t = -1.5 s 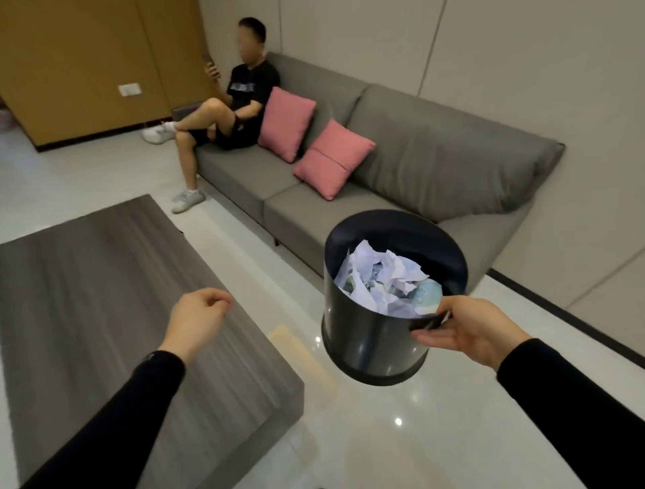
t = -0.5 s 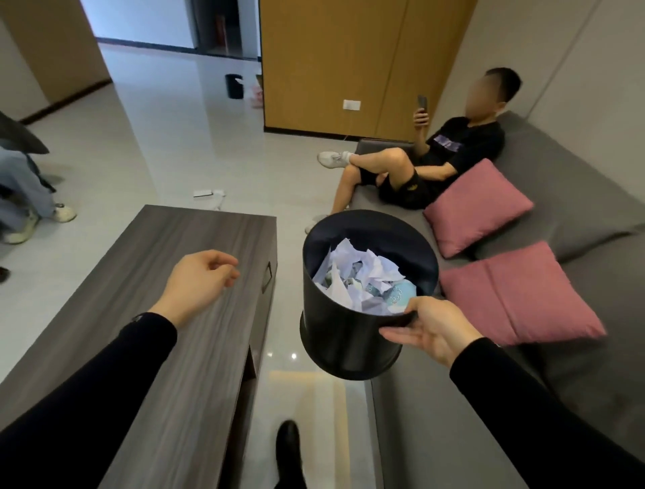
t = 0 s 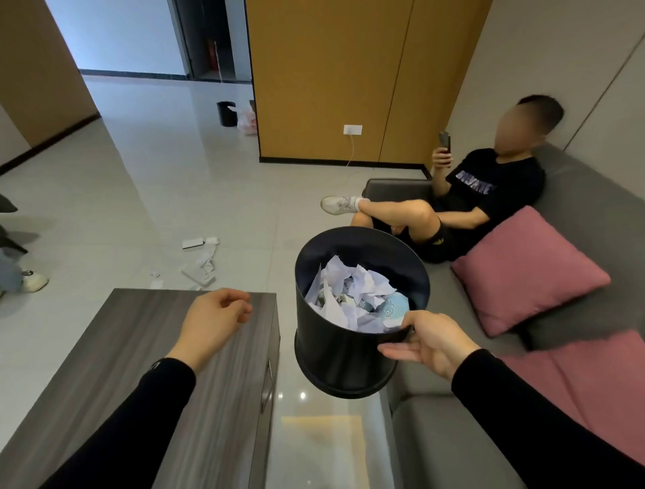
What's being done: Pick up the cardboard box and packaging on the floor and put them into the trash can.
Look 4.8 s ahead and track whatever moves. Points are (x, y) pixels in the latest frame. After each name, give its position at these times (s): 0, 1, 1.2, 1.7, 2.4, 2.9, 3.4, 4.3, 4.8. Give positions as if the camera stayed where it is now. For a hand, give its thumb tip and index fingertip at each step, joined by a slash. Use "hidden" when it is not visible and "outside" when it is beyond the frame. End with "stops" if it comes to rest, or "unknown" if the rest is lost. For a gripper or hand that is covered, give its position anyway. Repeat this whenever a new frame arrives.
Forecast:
black round trash can: (358, 311) (275, 223) (268, 218) (258, 218) (268, 260) (271, 266) (274, 254) stops
long narrow package with black hang tab: hidden (186, 315) (186, 315) (186, 315) (186, 315) (186, 315) (186, 315) (188, 318) (202, 201)
small plastic bottle: hidden (202, 324) (202, 324) (202, 324) (202, 324) (202, 324) (202, 324) (202, 324) (208, 210)
crushed blue and white paper cup: hidden (195, 292) (195, 292) (195, 292) (195, 292) (195, 292) (195, 292) (191, 294) (217, 201)
left hand: (242, 306)/(252, 299) (202, 181)/(205, 178) (189, 174)/(193, 172) (183, 165)/(187, 165) (213, 229)/(216, 228) (216, 240)/(219, 239) (174, 267)/(177, 265) (190, 320)/(186, 324) (208, 202)/(206, 200)
right hand: (397, 331)/(389, 323) (292, 163)/(286, 166) (272, 154)/(269, 157) (251, 158)/(247, 156) (254, 223)/(251, 222) (254, 231)/(253, 232) (188, 246)/(187, 249) (192, 293)/(188, 297) (212, 203)/(210, 204)

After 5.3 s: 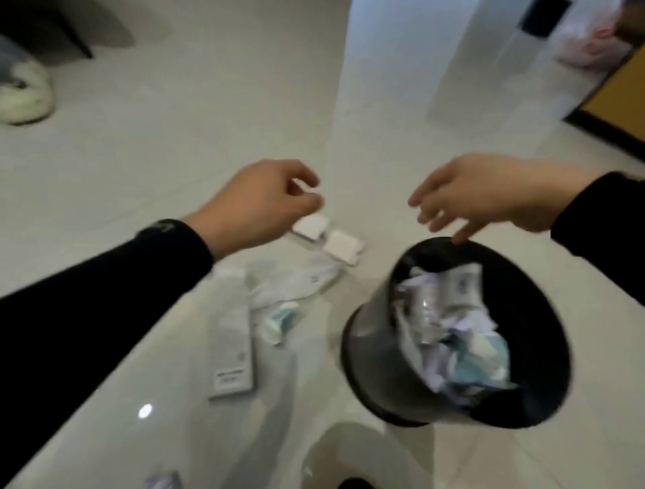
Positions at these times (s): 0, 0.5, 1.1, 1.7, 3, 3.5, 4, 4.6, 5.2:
crushed blue and white paper cup: (279, 322) (279, 322) (279, 322) (279, 322) (279, 322) (279, 322) (281, 262) (325, 259) (394, 154)
flat white box with barcode: (232, 333) (232, 333) (217, 320) (239, 180) (442, 287) stops
translucent white plastic wrapper: (294, 280) (294, 280) (294, 280) (327, 149) hidden hidden hidden hidden (556, 301)
open white cardboard box: (326, 236) (326, 236) (326, 236) (326, 236) (326, 236) (326, 236) (326, 236) (307, 231) (400, 111)
small white card: (129, 279) (129, 279) (129, 279) (129, 279) (129, 279) (129, 279) (141, 274) (190, 251) (300, 154)
crumpled pale purple paper: (163, 481) outside (179, 367) (191, 213) hidden hidden hidden hidden hidden
crumpled pale purple paper: (166, 237) (166, 237) (166, 237) (166, 237) (166, 237) (166, 237) (166, 237) (188, 223) hidden
left hand: (324, 197)/(322, 185) outside/(177, 472) (210, 336)/(199, 345) (240, 233)/(240, 220) (274, 186)/(282, 188) (105, 252)/(106, 246) (149, 281)/(133, 274) (185, 239)/(178, 242) (307, 141)/(305, 141)
right hand: (425, 215)/(413, 218) (200, 369)/(248, 350) (212, 354)/(217, 354) (284, 142)/(324, 135) (334, 188)/(341, 196) (249, 294)/(295, 284) (272, 254)/(281, 249) (290, 246)/(319, 219) (359, 94)/(375, 121)

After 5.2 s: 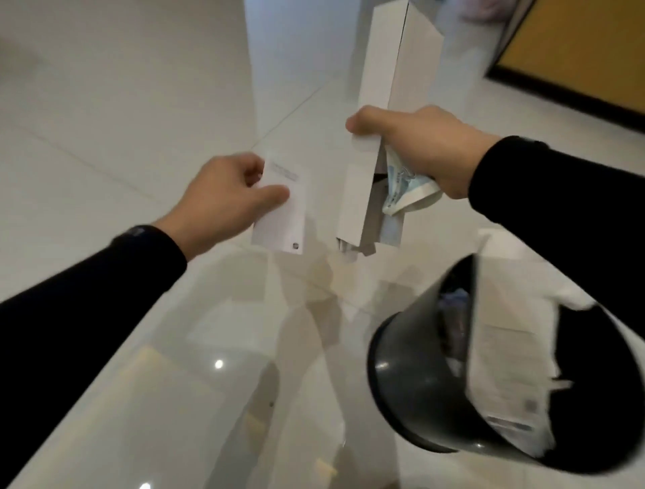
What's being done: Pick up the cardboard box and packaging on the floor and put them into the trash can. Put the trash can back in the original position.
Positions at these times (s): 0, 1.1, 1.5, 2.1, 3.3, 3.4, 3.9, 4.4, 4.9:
black round trash can: (499, 368) (499, 368) (492, 370) hidden outside outside outside outside outside
crushed blue and white paper cup: (407, 188) (427, 67) stops
open white cardboard box: (385, 126) (501, 310) stops
small white card: (281, 207) (499, 392) stops
left hand: (290, 192)/(284, 190) (481, 245)/(487, 245) (418, 211)/(428, 221) unknown
right hand: (347, 124)/(366, 148) (623, 325)/outside (644, 422)/(638, 445) unknown

